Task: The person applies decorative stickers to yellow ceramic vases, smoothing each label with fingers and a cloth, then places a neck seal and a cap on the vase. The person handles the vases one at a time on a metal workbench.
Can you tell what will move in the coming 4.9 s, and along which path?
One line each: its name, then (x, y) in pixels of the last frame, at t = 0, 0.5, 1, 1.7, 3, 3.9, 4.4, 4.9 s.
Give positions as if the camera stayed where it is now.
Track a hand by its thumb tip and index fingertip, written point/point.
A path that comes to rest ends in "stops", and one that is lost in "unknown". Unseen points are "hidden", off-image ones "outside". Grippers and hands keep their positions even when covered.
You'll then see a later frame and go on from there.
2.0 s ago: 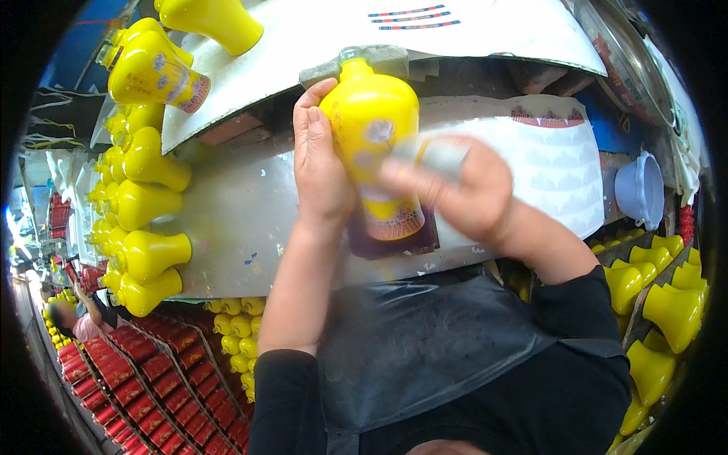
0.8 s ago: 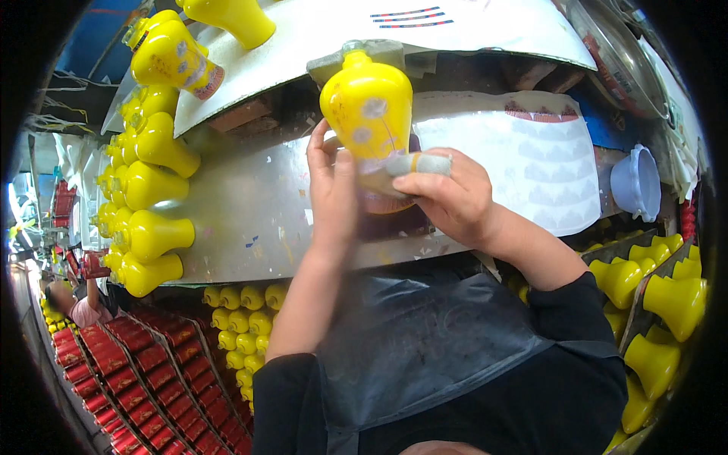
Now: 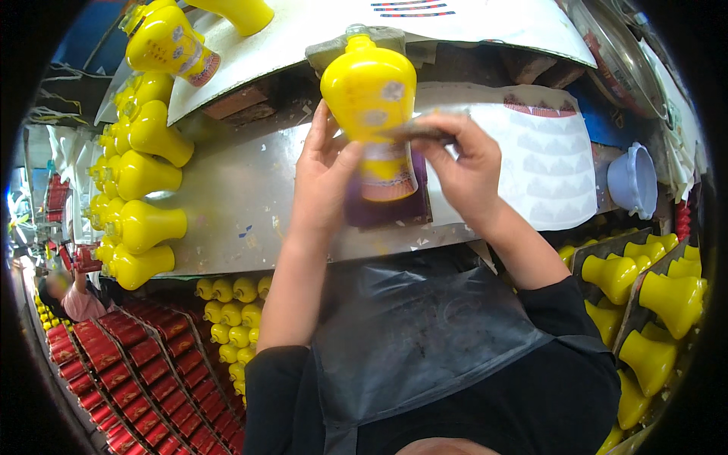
brown flat scraper: (419, 134) (403, 84) hidden hidden (414, 118) (413, 85) (412, 62) (415, 57)
left hand: (361, 141)/(333, 98) (381, 122)/(315, 80) (335, 98)/(324, 75) (320, 84)/(329, 62) (377, 134)/(342, 100) (374, 141)/(356, 108) (367, 141)/(342, 106) (360, 165)/(340, 118)
right hand: (416, 145)/(416, 124) (420, 93)/(422, 72) (403, 156)/(383, 137) (411, 122)/(393, 96) (417, 121)/(426, 96) (403, 178)/(408, 168) (410, 68)/(409, 41) (417, 74)/(404, 55)

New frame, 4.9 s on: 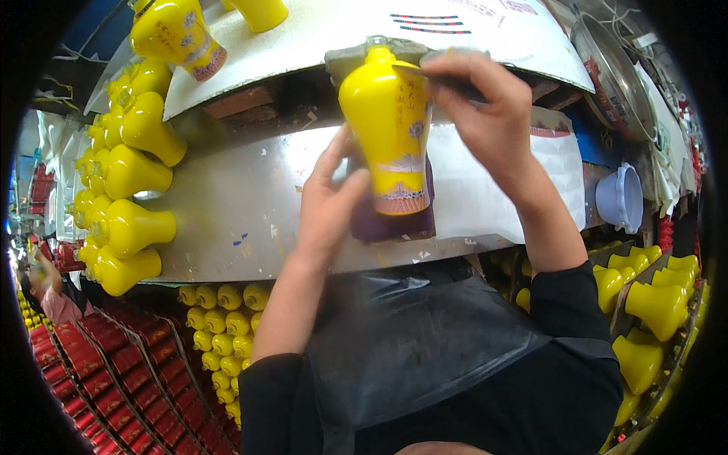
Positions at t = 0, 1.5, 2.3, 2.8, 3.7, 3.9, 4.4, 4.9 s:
yellow ceramic vase with decals: (389, 127) (397, 118) (314, 176) (283, 225) (282, 246) (277, 257) (282, 249) (298, 234)
brown flat scraper: (438, 75) (461, 153) (433, 213) (368, 195) (373, 282) (371, 270) (366, 273) (409, 235)
left hand: (369, 176)/(350, 127) (386, 122)/(332, 91) (325, 203)/(246, 142) (329, 235)/(229, 233) (334, 229)/(246, 232) (320, 245)/(234, 241) (279, 246)/(245, 213) (283, 213)/(264, 193)
right hand: (437, 91)/(429, 72) (458, 114)/(445, 102) (367, 146)/(348, 88) (310, 153)/(303, 146) (313, 249)/(301, 168) (312, 239)/(295, 172) (312, 234)/(297, 182) (316, 250)/(300, 160)

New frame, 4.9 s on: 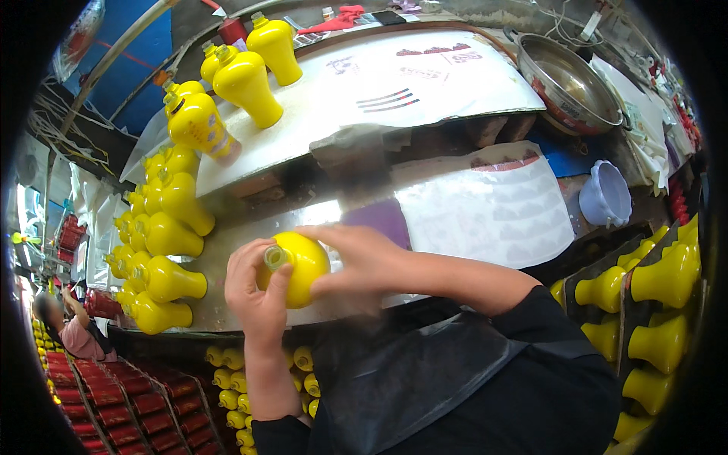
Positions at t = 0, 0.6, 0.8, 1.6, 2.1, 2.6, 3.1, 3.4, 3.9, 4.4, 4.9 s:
yellow ceramic vase with decals: (293, 268) (362, 196) stops
brown flat scraper: (388, 274) (424, 230) (415, 225) (445, 157) (424, 140) (411, 141) hidden hidden hidden (416, 185) (430, 184)
narrow patterned decal strip: (392, 108) (392, 108) (392, 108) (392, 108) (379, 111) (346, 126) (352, 155) (356, 153) (357, 152) (361, 157) (355, 156)
left hand: (286, 259)/(272, 246) (323, 157)/(331, 149) (332, 179)/(331, 161) (325, 187)/(338, 167) (307, 169)/(318, 155) (336, 114)/(359, 128) (332, 158)/(333, 167) (335, 159)/(337, 164) (339, 158)/(339, 162) (341, 161)/(341, 165) (317, 155)/(340, 162)
right hand: (316, 291)/(301, 225) (376, 192)/(370, 167) (371, 185)/(368, 170) (419, 114)/(414, 109) (393, 106)/(397, 104) (380, 110)/(370, 102) (392, 152)/(379, 142) (396, 153)/(382, 141) (391, 150)/(382, 140) (396, 162)/(388, 148) (401, 130)/(384, 165)

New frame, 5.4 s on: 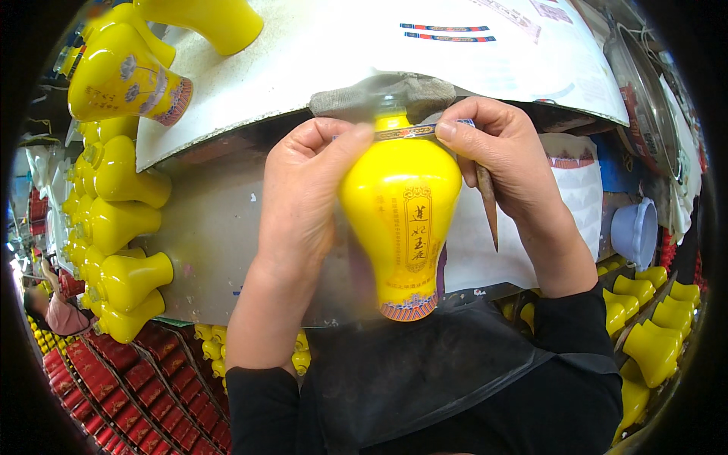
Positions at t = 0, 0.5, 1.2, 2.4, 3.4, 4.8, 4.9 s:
yellow ceramic vase with decals: (402, 208) (402, 208) (404, 227) (425, 319) (412, 371) stops
brown flat scraper: (488, 205) (477, 206) (490, 219) (520, 320) (504, 379) stops
narrow patterned decal strip: (405, 132) (396, 136) (401, 155) (424, 267) (428, 336) (439, 337) (441, 335)
left hand: (366, 126)/(361, 133) (366, 126)/(359, 135) (366, 148)/(357, 145) (393, 268)/(384, 259) (399, 319)/(396, 305) (395, 367)/(414, 321) (395, 369)/(420, 314)
right hand: (437, 126)/(431, 130) (427, 131)/(424, 136) (430, 143)/(425, 147) (455, 290)/(441, 217) (453, 358)/(446, 284) (462, 364)/(457, 282) (462, 361)/(458, 277)

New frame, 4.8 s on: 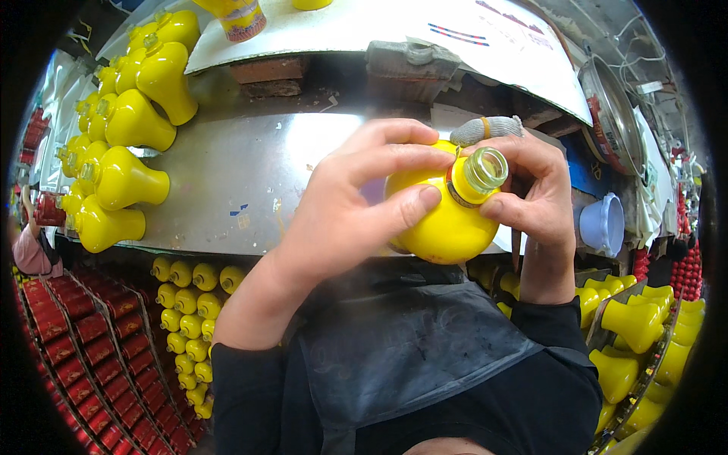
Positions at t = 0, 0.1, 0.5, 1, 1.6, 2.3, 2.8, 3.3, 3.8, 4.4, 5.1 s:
yellow ceramic vase with decals: (446, 213) (444, 212) (444, 210) (444, 211) (452, 232) (440, 234) (446, 204) (425, 183) (424, 174) (426, 180) (429, 181)
brown flat scraper: (516, 239) (516, 238) (513, 241) (502, 246) (496, 263) (477, 284) (493, 250) (483, 210) (496, 201) (498, 198) (498, 210)
narrow patterned decal strip: (457, 197) (458, 195) (451, 194) (476, 163) (462, 206) (449, 211) (422, 178) (419, 154) (416, 133) (423, 135) (413, 161)
left hand: (429, 200)/(442, 165) (431, 198)/(445, 161) (432, 204)/(452, 151) (466, 179)/(459, 122) (464, 204)/(467, 169) (440, 203)/(438, 184) (436, 154)/(427, 132) (393, 144)/(403, 101) (399, 127)/(405, 97) (397, 134)/(405, 104) (400, 138)/(409, 107)
right hand: (482, 207)/(467, 150) (482, 204)/(468, 148) (478, 195)/(462, 136) (461, 186)/(460, 148) (483, 195)/(478, 180) (464, 209)/(466, 194) (472, 169)/(452, 127) (421, 138)/(424, 113) (435, 122)/(423, 113) (446, 130)/(441, 119) (443, 134)/(430, 109)

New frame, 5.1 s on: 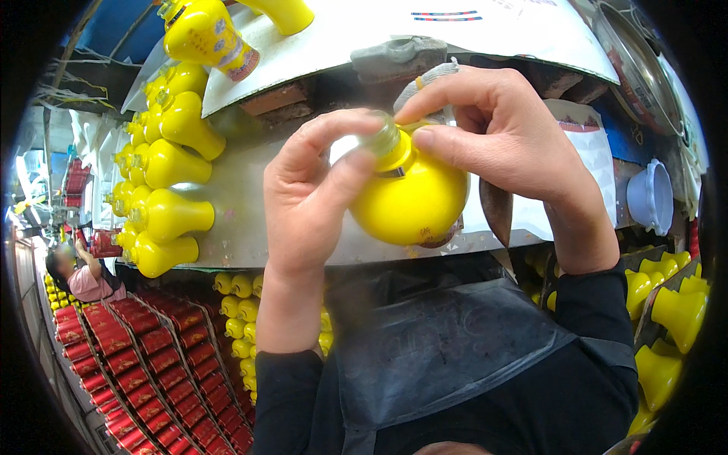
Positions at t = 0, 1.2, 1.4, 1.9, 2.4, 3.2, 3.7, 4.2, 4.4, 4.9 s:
yellow ceramic vase with decals: (409, 191) (405, 180) (403, 181) (402, 179) (403, 180) (408, 176) (404, 178) (391, 184) (382, 190) (415, 199)
brown flat scraper: (496, 210) (494, 224) (483, 210) (484, 188) (488, 186) (486, 177) (481, 184) (459, 250) (464, 255) (478, 267)
narrow patterned decal strip: (394, 173) (395, 139) (391, 135) (391, 133) (384, 144) (387, 135) (384, 135) (386, 144) (383, 153) hidden
left hand: (368, 156)/(370, 122) (378, 160)/(362, 102) (379, 152)/(358, 102) (368, 148)/(358, 95) (355, 136)/(363, 93) (376, 143)/(354, 102) (363, 143)/(349, 104) (350, 130)/(356, 108) (355, 130)/(356, 113) (386, 137)/(372, 129)
right hand: (417, 139)/(405, 114) (433, 141)/(423, 116) (407, 132)/(409, 113) (392, 120)/(398, 108) (394, 135)/(403, 108) (396, 121)/(399, 115) (397, 118)/(391, 114) (431, 168)/(409, 134) (423, 188)/(400, 152) (434, 206)/(426, 168)

